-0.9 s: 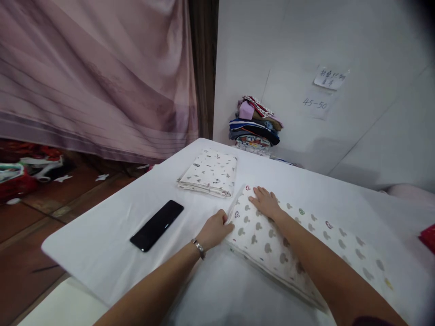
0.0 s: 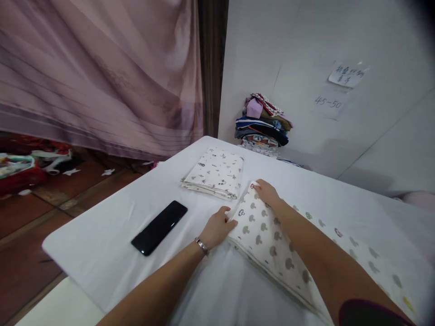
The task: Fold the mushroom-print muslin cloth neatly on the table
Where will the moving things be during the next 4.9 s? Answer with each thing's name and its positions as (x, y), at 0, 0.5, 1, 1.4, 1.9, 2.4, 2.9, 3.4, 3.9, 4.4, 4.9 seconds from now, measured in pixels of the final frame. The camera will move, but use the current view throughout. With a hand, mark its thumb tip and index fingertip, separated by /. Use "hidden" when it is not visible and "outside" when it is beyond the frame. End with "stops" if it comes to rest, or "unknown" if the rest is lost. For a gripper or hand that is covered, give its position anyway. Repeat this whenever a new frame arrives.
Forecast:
mushroom-print muslin cloth: (300, 251) (301, 249) (296, 247) (290, 242) (292, 240) (290, 239) (292, 239) (289, 236) (298, 245) (301, 248) (306, 250)
left hand: (235, 221)/(231, 211) (234, 223)/(231, 211) (234, 222)/(230, 211) (236, 220)/(230, 210) (240, 220)/(231, 209) (239, 219)/(230, 208) (240, 222)/(232, 209) (258, 227)/(247, 212) outside outside outside
right hand: (255, 186)/(255, 184) (256, 189)/(255, 182) (265, 209)/(267, 194) (286, 218)/(287, 203) (317, 235)/(317, 218) (346, 244)/(351, 232) (378, 261)/(378, 250) outside outside outside outside

